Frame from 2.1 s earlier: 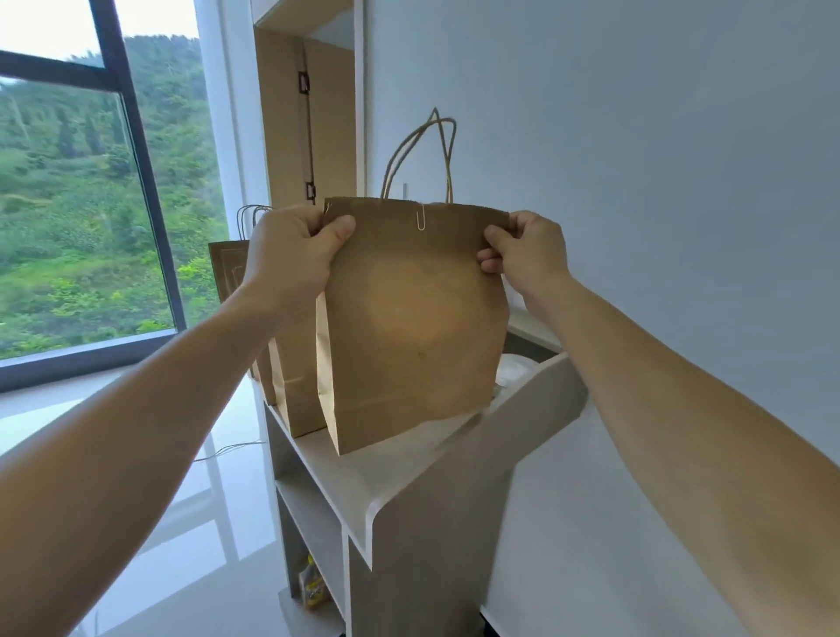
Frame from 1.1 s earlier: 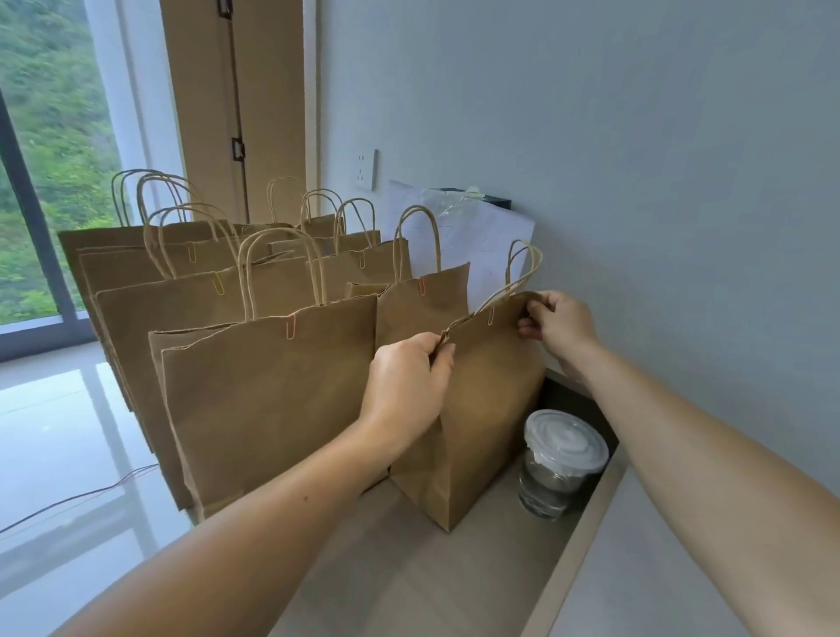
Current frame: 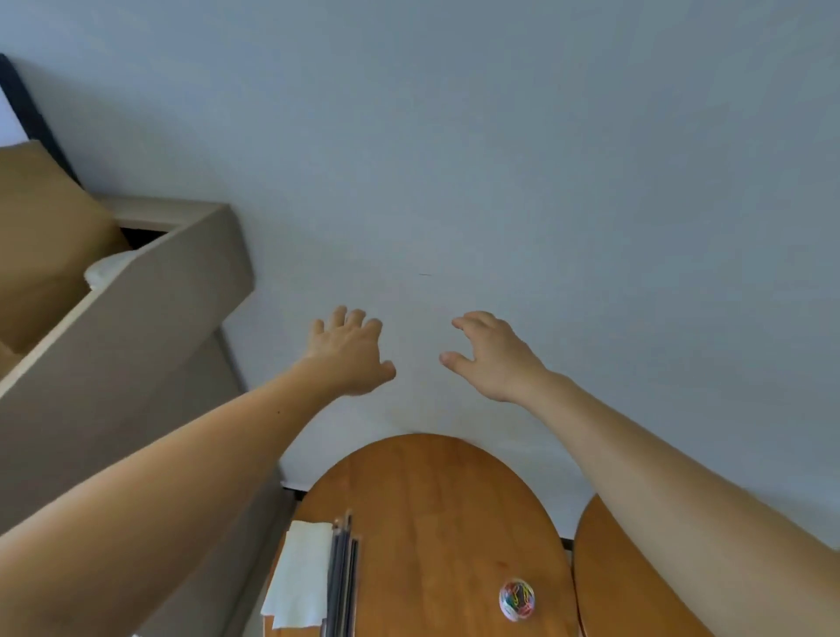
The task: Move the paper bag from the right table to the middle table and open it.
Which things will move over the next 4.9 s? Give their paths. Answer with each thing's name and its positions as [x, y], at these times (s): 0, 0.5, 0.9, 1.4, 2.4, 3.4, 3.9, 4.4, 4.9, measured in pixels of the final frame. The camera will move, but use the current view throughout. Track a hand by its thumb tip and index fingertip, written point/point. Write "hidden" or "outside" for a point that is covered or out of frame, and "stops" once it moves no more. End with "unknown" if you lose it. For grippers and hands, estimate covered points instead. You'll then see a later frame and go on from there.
brown paper bag: hidden outside outside outside [464, 520] [437, 536] [430, 554] stops
left hand: [393, 362]/[374, 320] [596, 462]/[583, 421] [731, 525]/[713, 484] [794, 594]/[762, 537] [446, 514]/[428, 486] [381, 547]/[381, 558] [421, 560]/[395, 534] [378, 507]/[358, 482] [336, 471]/[318, 439]
right hand: [443, 350]/[457, 315] [670, 513]/[693, 486] outside outside [509, 527]/[512, 550] [484, 535]/[488, 542] [448, 557]/[461, 527] [455, 471]/[451, 451] [374, 384]/[374, 366]

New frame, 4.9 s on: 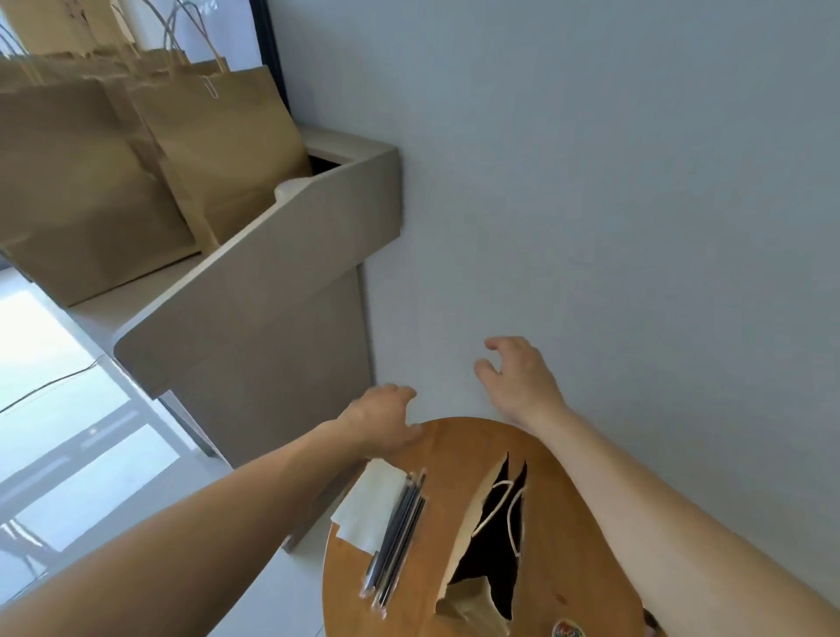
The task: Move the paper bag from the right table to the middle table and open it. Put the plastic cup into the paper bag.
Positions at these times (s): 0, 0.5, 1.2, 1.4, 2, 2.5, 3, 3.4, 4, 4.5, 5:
brown paper bag: [486, 552] [486, 552] [486, 552] [486, 552] [486, 552] [483, 547] [482, 563] [504, 539] stops
clear lidded plastic cup: [291, 189] [291, 189] [274, 193] [269, 121] [507, 323] [518, 435] [499, 505] [480, 524] [471, 544] [488, 539] hidden
left hand: [419, 426]/[412, 390] [250, 172]/[249, 135] [217, 191]/[221, 158] [229, 168]/[234, 134] [455, 367]/[463, 326] [474, 535]/[452, 539] [454, 512]/[448, 539] [456, 522]/[449, 551] [455, 517]/[445, 545] [450, 507]/[445, 503] [363, 456]/[363, 450]
right hand: [481, 357]/[486, 338] [322, 157]/[341, 142] [244, 188]/[287, 154] [250, 109]/[296, 61] [487, 311]/[537, 260] [507, 435]/[553, 395] [493, 548]/[490, 462] [472, 555]/[487, 492] [470, 560]/[480, 512] [512, 464]/[496, 451] [405, 463]/[400, 466]

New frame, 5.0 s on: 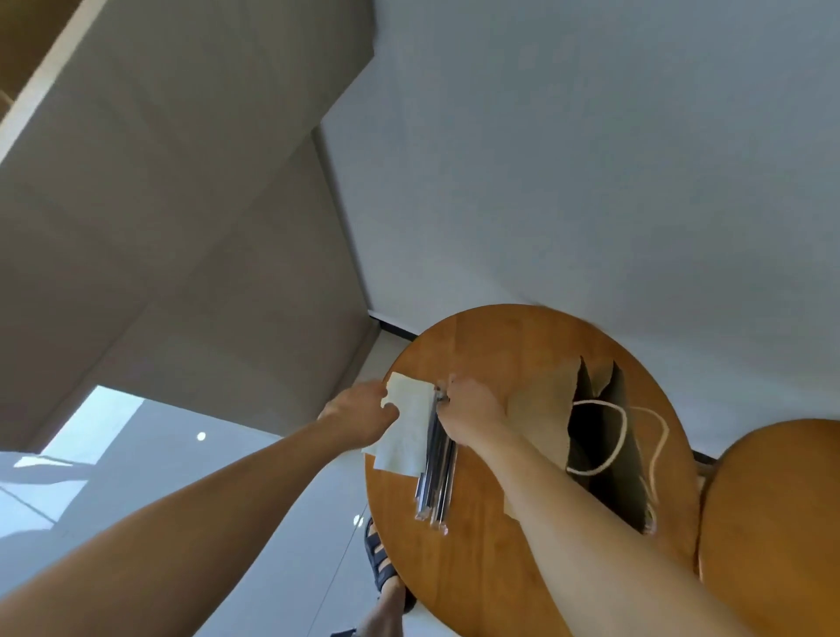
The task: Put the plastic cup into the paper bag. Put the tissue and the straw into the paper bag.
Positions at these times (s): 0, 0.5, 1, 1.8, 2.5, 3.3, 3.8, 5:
white tissue: [406, 423] [406, 423] [395, 424] [404, 427] [402, 421] [403, 439] [413, 427] [734, 344]
wrapped black straw: hidden hidden hidden hidden hidden [454, 472] [455, 422] [778, 334]
left hand: [394, 402]/[388, 390] [366, 424]/[362, 416] [365, 427]/[361, 418] [374, 442]/[369, 429] [380, 421]/[375, 423] [402, 432]/[394, 425] [413, 419]/[415, 410] [563, 447]/[546, 388]
right hand: [447, 397]/[440, 401] [407, 426]/[422, 425] [405, 423]/[414, 429] [417, 424]/[424, 432] [403, 416]/[413, 422] [447, 478]/[455, 470] [447, 435]/[448, 444] [733, 328]/[739, 326]

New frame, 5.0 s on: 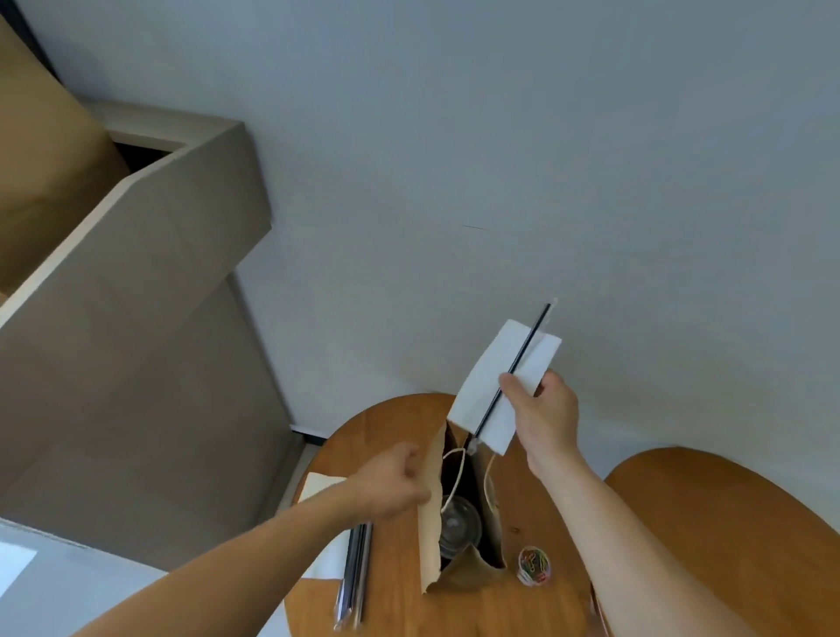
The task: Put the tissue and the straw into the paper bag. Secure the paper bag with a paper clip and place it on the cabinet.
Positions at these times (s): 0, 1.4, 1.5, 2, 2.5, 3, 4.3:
brown paper bag: [459, 519] [465, 506] [466, 504] [464, 502] [467, 499] [460, 507] [467, 540]
white tissue: [501, 385] [453, 511] [450, 513] [453, 522] [443, 516] [459, 516] hidden
wrapped black straw: [511, 373] [449, 490] [452, 494] [455, 502] [445, 545] [454, 515] hidden
left hand: [430, 487]/[419, 446] [418, 502]/[423, 529] [419, 501]/[425, 528] [424, 500]/[428, 527] [429, 504]/[426, 533] [422, 503]/[424, 523] [445, 522]/[430, 527]
right hand: [504, 376]/[508, 374] [442, 501]/[445, 497] [442, 505]/[444, 501] [457, 503]/[454, 504] [451, 494]/[458, 472] [501, 478]/[510, 481] [489, 497]/[489, 496]

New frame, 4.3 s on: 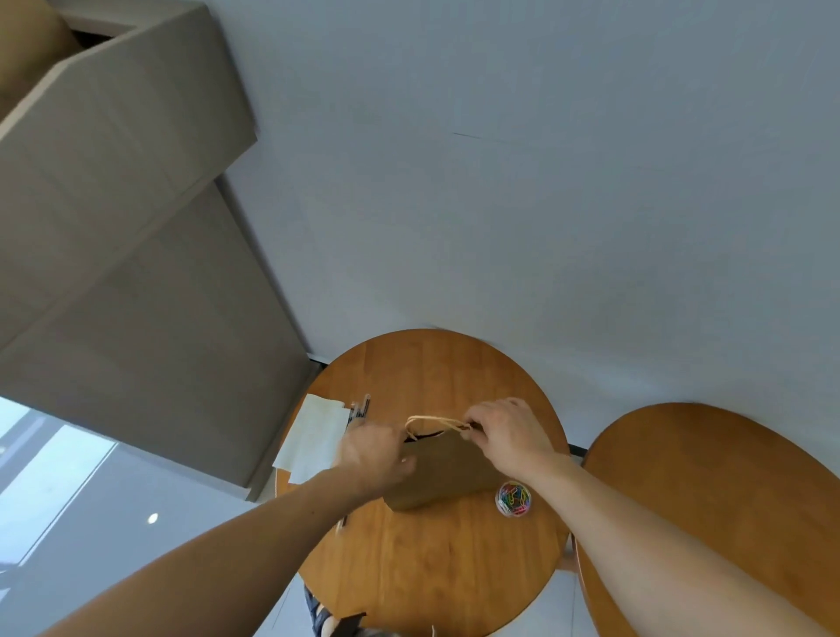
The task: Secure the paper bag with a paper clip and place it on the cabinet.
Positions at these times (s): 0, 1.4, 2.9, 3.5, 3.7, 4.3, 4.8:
brown paper bag: [440, 466] [456, 448] [448, 456] [439, 457] stops
yellow paper clip: hidden hidden [470, 467] [435, 412] [430, 411] [431, 415] [431, 421]
left hand: [412, 445]/[397, 449] [427, 421]/[416, 435] [428, 426]/[418, 441] [428, 417]/[431, 421] stops
right hand: [459, 426]/[461, 426] [513, 486]/[517, 507] [472, 468]/[469, 464] [439, 410]/[431, 404] [436, 410]/[428, 404] [435, 411]/[428, 411] [433, 420]/[429, 412]

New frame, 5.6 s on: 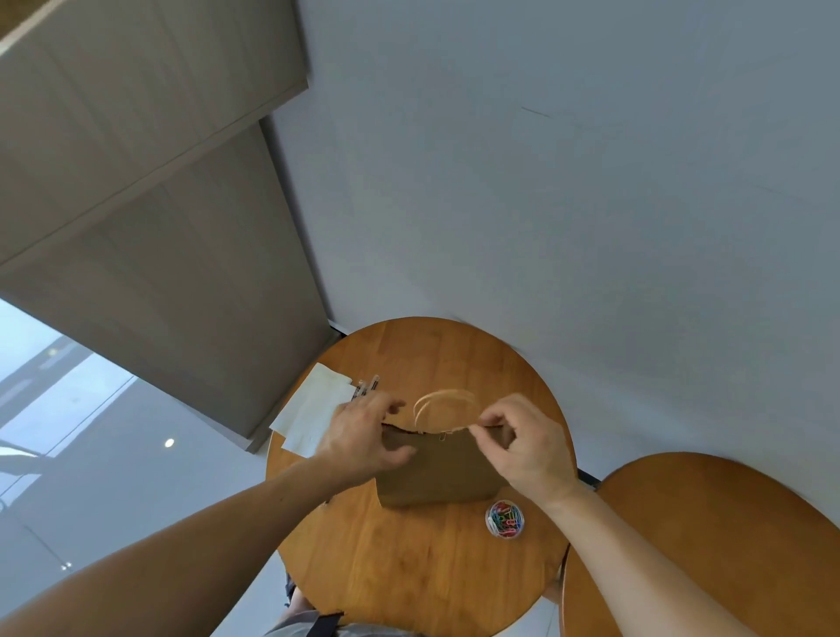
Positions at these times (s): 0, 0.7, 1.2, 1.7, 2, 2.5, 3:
brown paper bag: [440, 465] [433, 454] [163, 102] outside outside outside outside
yellow paper clip: [442, 437] [427, 403] outside hidden hidden outside outside
left hand: [417, 442]/[407, 403] [362, 417]/[367, 429] outside unknown
right hand: [472, 427]/[481, 422] [499, 397]/[495, 396] outside unknown

